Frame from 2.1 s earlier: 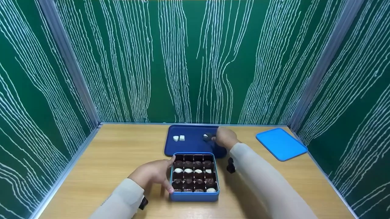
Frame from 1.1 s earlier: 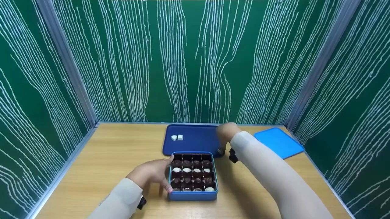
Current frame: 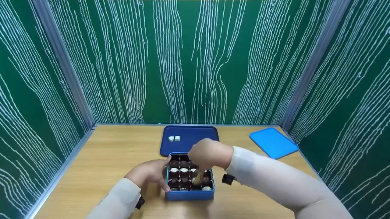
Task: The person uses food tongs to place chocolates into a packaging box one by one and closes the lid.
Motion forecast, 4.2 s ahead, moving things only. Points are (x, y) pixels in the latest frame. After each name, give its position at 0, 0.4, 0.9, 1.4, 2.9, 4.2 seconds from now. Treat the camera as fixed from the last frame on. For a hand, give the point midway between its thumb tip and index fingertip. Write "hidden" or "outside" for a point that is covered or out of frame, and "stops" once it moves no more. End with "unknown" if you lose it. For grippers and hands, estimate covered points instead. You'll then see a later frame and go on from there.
metal food tongs: (200, 174) (197, 179) (196, 185) (193, 154) (207, 142) (206, 146)
rounded white chocolate: (195, 181) (195, 183) (195, 186) stops
square white chocolate: (177, 138) (177, 138) (177, 138) (177, 138) (201, 145) (201, 149)
right hand: (211, 170) (207, 177) (204, 180) (201, 156) (218, 138) (216, 143)

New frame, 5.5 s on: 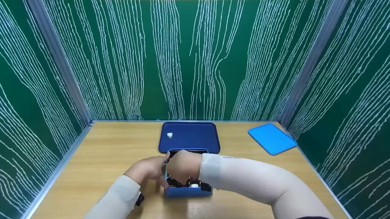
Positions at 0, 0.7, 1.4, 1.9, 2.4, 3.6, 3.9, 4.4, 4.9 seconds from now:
metal food tongs: hidden (182, 140) (177, 134) (175, 136) (199, 141) (194, 142) (179, 166) (173, 179) hidden
heart-shaped white chocolate: (169, 135) (169, 135) (169, 135) (170, 135) (197, 144) (190, 146) (174, 173) hidden hidden
left hand: (178, 167) (177, 167) (177, 167) (177, 167) (177, 167) (178, 167) (175, 168) (175, 177) (174, 181)
right hand: (193, 178) (195, 143) (186, 136) (185, 136) (211, 135) (203, 140) (190, 165) (186, 174) (180, 179)

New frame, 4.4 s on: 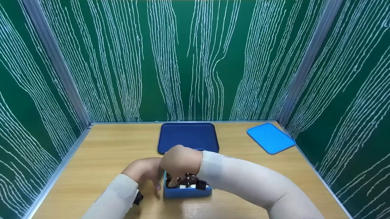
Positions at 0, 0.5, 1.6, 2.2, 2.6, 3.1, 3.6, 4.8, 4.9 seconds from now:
metal food tongs: (173, 179) hidden (219, 129) (233, 137) (232, 139) (235, 141) stops
light blue square box lid: (271, 138) (271, 138) (271, 138) (271, 138) (271, 138) (271, 138) (271, 137) (193, 128) (192, 130)
left hand: (175, 178) (174, 182) (178, 168) (178, 168) (178, 167) (178, 167) (179, 167) (182, 134) (181, 137)
right hand: (185, 175) (180, 179) (225, 133) (241, 139) (243, 142) (266, 142) (269, 145) (220, 132) (219, 133)

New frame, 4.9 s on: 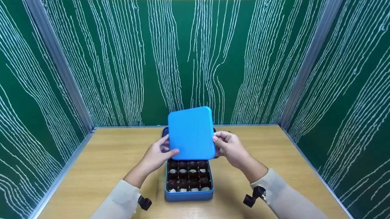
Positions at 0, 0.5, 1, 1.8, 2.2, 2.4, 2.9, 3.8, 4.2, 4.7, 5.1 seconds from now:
light blue square box lid: (191, 134) (191, 154) (189, 169) stops
left hand: (181, 140) (179, 162) (180, 181) (178, 181) (177, 178) (178, 169) (178, 173) (179, 173) (179, 173) (177, 157) (177, 127)
right hand: (219, 137) (218, 151) (213, 167) (214, 171) (214, 171) (212, 166) (209, 172) (209, 173) (209, 172) (214, 153) (213, 123)

